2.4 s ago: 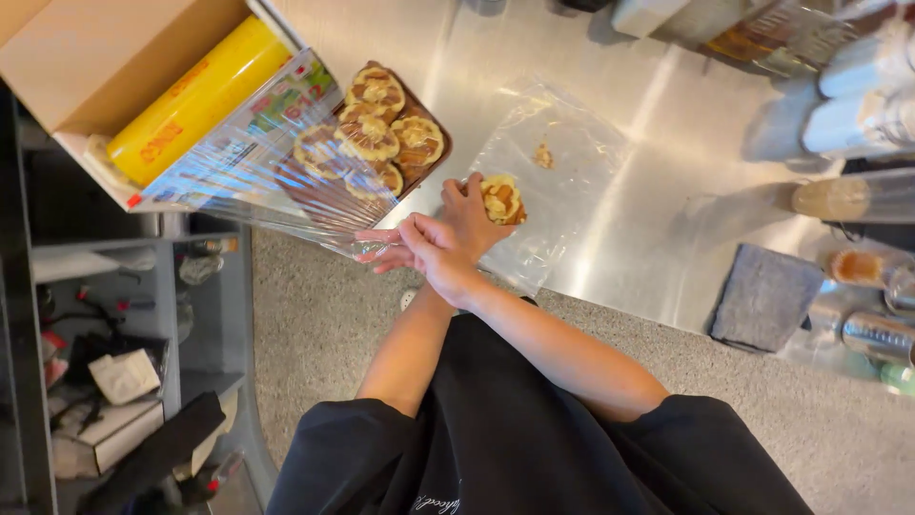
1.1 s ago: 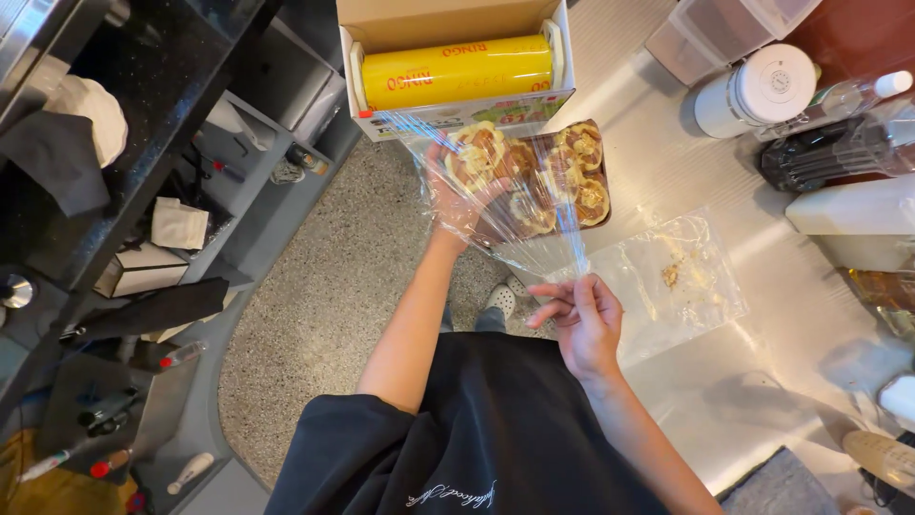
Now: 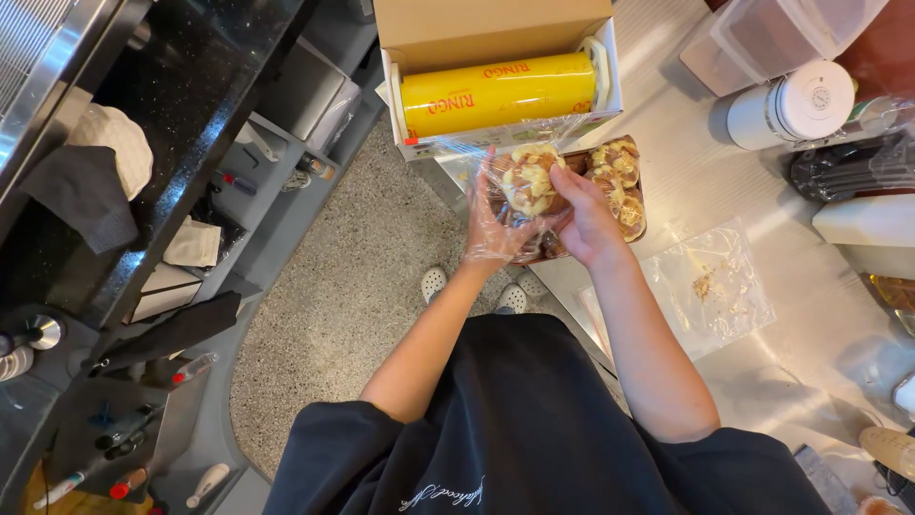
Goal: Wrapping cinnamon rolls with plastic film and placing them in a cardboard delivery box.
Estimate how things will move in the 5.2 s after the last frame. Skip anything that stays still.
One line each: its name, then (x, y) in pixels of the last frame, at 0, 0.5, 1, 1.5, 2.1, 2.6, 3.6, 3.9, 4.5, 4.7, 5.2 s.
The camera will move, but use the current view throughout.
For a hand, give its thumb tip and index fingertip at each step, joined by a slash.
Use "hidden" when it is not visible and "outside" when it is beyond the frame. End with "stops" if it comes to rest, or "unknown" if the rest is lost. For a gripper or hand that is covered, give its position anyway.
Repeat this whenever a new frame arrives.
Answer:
almond-topped pastry: (532, 179) (531, 183) (525, 182) (519, 179) (513, 161) (507, 168) (504, 161) (503, 180) stops
sheet of cling film: (518, 197) (516, 188) (521, 184) (520, 184) (511, 168) (507, 164) (504, 154) (503, 168) stops
red slide cutter: (410, 142) (410, 142) (410, 142) (410, 142) (410, 142) (410, 142) (410, 142) (410, 142) (410, 142) (410, 142) (448, 134)
left hand: (551, 223)/(488, 148) (474, 181)/(479, 189) (492, 183)/(496, 187) (505, 191)/(480, 183) (476, 205)/(474, 201) (498, 208)/(494, 199) (471, 165)/(461, 166) (467, 181)/(467, 169) (495, 170)/(493, 155) (465, 169)/(445, 158) (453, 116)/(456, 115)
right hand: (558, 169)/(538, 164) (557, 176)/(543, 164) (550, 173)/(537, 162) (549, 172)/(530, 151) (538, 161)/(523, 144) (539, 159)/(526, 153) (531, 155)/(517, 149) (528, 179)/(524, 161) (531, 186)/(519, 166) (527, 192)/(518, 174) (520, 195)/(517, 171)

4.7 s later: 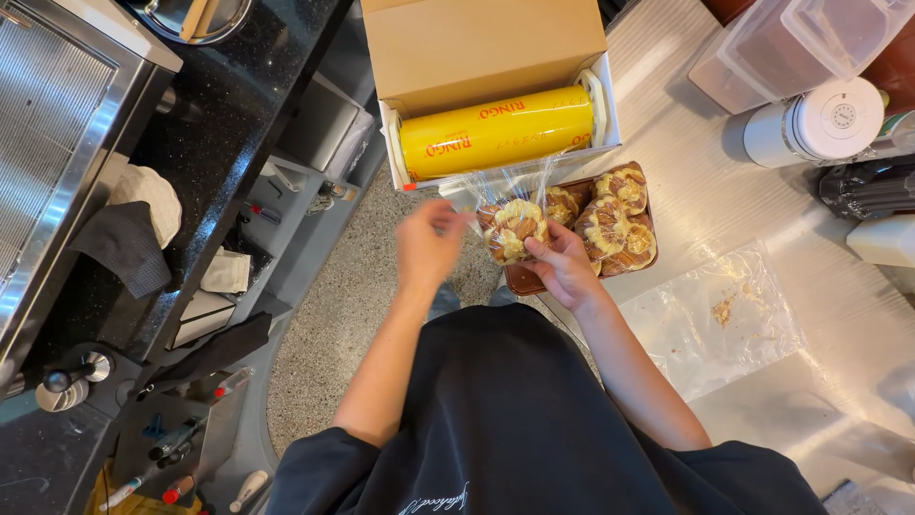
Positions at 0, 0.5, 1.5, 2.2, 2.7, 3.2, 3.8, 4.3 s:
almond-topped pastry: (513, 230) (509, 228) (514, 237) (531, 284) (521, 297) (512, 314) (504, 323) (530, 289)
sheet of cling film: (510, 215) (508, 211) (517, 226) (531, 275) (521, 297) (512, 314) (504, 320) (526, 289)
red slide cutter: (409, 187) (454, 179) (532, 165) (615, 147) stops
left hand: (470, 218)/(450, 206) (456, 167)/(460, 166) (528, 168)/(523, 169) (551, 215)/(535, 222) (532, 259)/(526, 270) (516, 285)/(507, 289) (500, 276)/(499, 296) (484, 285)/(495, 273)
right hand: (531, 238)/(523, 218) (524, 241)/(521, 215) (529, 250)/(523, 222) (546, 303)/(538, 268) (540, 308)/(528, 264) (531, 314)/(509, 282) (530, 313)/(508, 302) (567, 281)/(535, 266)

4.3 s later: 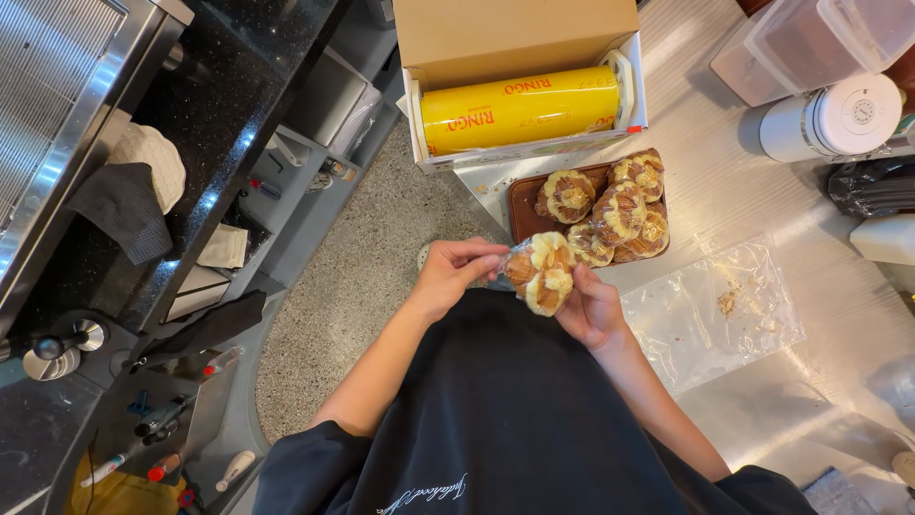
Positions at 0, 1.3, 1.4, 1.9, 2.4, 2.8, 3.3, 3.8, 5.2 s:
almond-topped pastry: (542, 270) (508, 208) (505, 206) (532, 256) (578, 302) (606, 357) (581, 348) (569, 349) (603, 337)
sheet of cling film: (538, 270) (505, 206) (502, 203) (543, 253) (614, 319) (654, 388) (623, 379) (605, 374) hidden
left hand: (496, 264)/(508, 253) (510, 206)/(513, 175) (497, 188)/(509, 174) (531, 202)/(540, 228) (606, 281)/(613, 294) (649, 355)/(652, 368) (609, 379)/(610, 374) (601, 349)/(600, 359) (634, 379)/(622, 349)
right hand: (580, 264)/(547, 248) (549, 196)/(521, 181) (541, 193)/(523, 185) (578, 237)/(559, 221) (645, 329)/(636, 307) (688, 402)/(679, 381) (668, 401)/(681, 394) (656, 395)/(660, 391) (678, 411)/(687, 408)

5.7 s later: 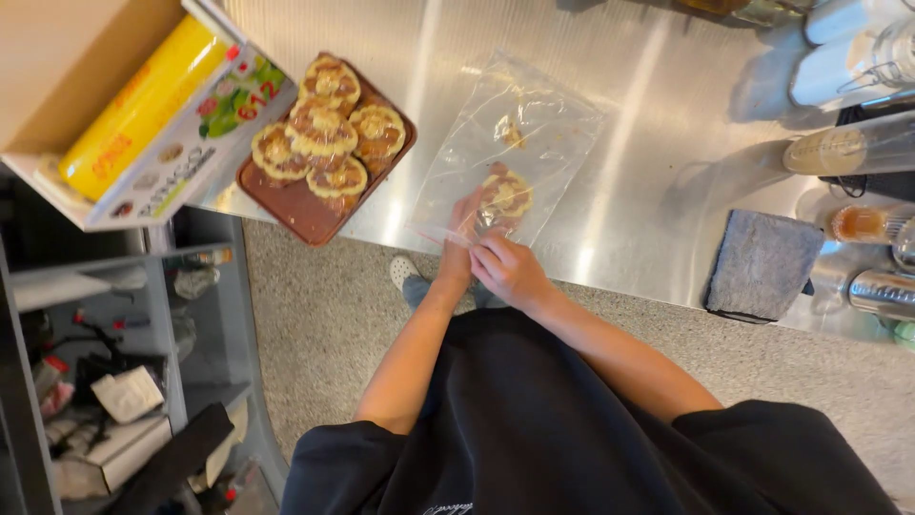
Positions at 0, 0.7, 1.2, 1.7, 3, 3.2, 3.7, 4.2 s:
almond-topped pastry: (502, 199) (561, 124) (532, 130) stops
almond-topped pastry: (322, 130) (322, 130) (322, 130) (322, 130) (414, 289) (427, 273) (447, 210) (468, 128)
clear zip bag: (509, 160) (519, 160) (510, 165) (499, 170) (474, 173) stops
left hand: (490, 223)/(478, 187) (562, 157)/(546, 108) (524, 194)/(514, 153) (335, 224)/(308, 217) (412, 318)/(416, 265) (444, 294)/(429, 254) (456, 223)/(437, 184) (490, 169)/(442, 123)
right hand: (473, 258)/(474, 251) (490, 270)/(496, 253) (497, 283)/(501, 247) (437, 259)/(424, 235) (440, 259)/(438, 239) (442, 254)/(440, 237) (436, 251)/(434, 242) (445, 248)/(445, 235)

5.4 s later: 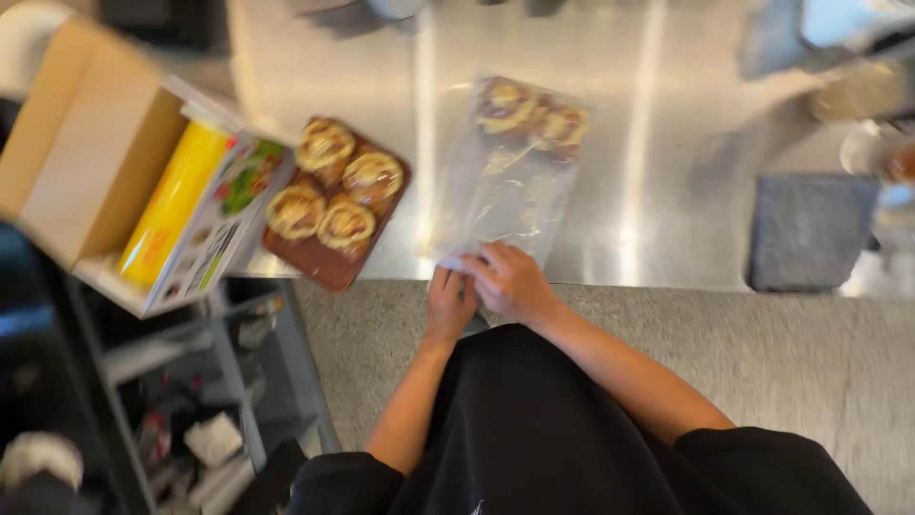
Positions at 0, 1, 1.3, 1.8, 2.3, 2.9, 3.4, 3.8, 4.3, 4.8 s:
almond-topped pastry: (346, 226) (355, 276) (442, 314) (487, 240) (514, 200) (542, 172) (535, 188) stops
almond-topped pastry: (296, 212) (296, 212) (296, 212) (296, 212) (296, 212) (296, 212) (296, 212) (315, 223) (398, 309) (465, 268)
clear zip bag: (518, 175) (497, 201) (503, 190) (506, 188) (517, 187) (519, 178) (509, 187) (502, 200) (495, 197) (493, 184)
left hand: (477, 274)/(467, 254) (389, 282)/(338, 262) (470, 331)/(432, 288) (496, 253)/(483, 230) (511, 226)/(496, 193) (545, 198)/(515, 182) (451, 289)/(446, 292) (340, 246)/(289, 196) (421, 338)/(397, 284) (498, 285)/(450, 253)
right hand: (476, 275)/(459, 261) (469, 284)/(457, 266) (470, 276)/(467, 264) (467, 277)/(461, 263) (497, 284)/(488, 259) (508, 290)/(499, 269) (495, 284)/(487, 269) (480, 285)/(472, 268) (481, 287)/(471, 269) (494, 287)/(483, 273)

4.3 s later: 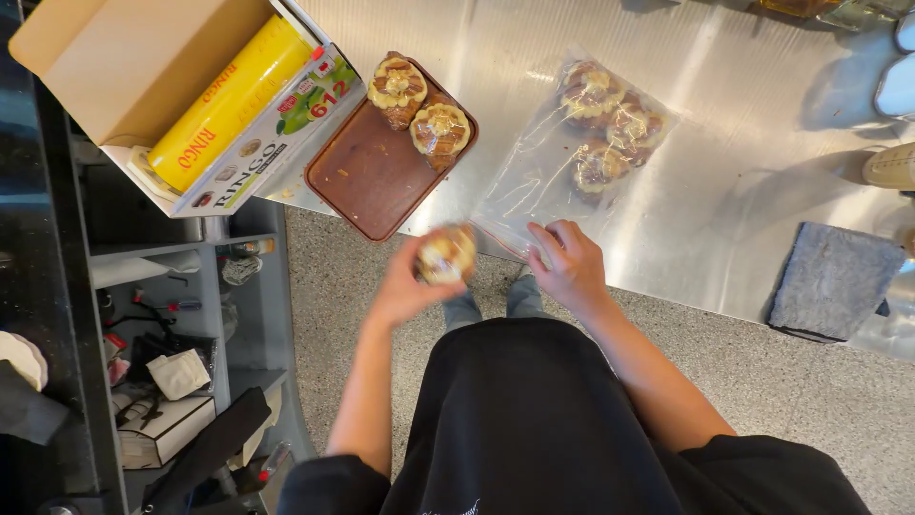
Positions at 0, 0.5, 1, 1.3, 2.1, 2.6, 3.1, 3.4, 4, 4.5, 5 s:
almond-topped pastry: (445, 256) (514, 228) (532, 162) (529, 155) (551, 127) stops
almond-topped pastry: (440, 132) (440, 132) (440, 132) (440, 132) (440, 132) (448, 122) (433, 121) (427, 163) (536, 217) (581, 208) (604, 201)
clear zip bag: (573, 157) (573, 144) (585, 148) (583, 142) (574, 137) (584, 155) (566, 153) (574, 154) (601, 137) (618, 140) (613, 149)
left hand: (461, 290)/(442, 233) (542, 252)/(502, 210) (556, 190)/(522, 148) (525, 190)/(523, 146) (548, 197)/(531, 156) (477, 147)/(419, 106) (456, 134)/(402, 113) (447, 177)/(398, 150) (551, 241)/(521, 206) (559, 240)/(562, 187) (585, 231)/(570, 184)
right hand: (533, 249)/(531, 227) (548, 251)/(544, 233) (546, 251)/(543, 232) (545, 248)/(542, 230) (540, 242)/(540, 228) (539, 240)/(543, 223) (540, 253)/(545, 233) (543, 245)/(547, 227) (557, 230)/(558, 220) (577, 242)/(583, 221) (590, 255)/(591, 243)

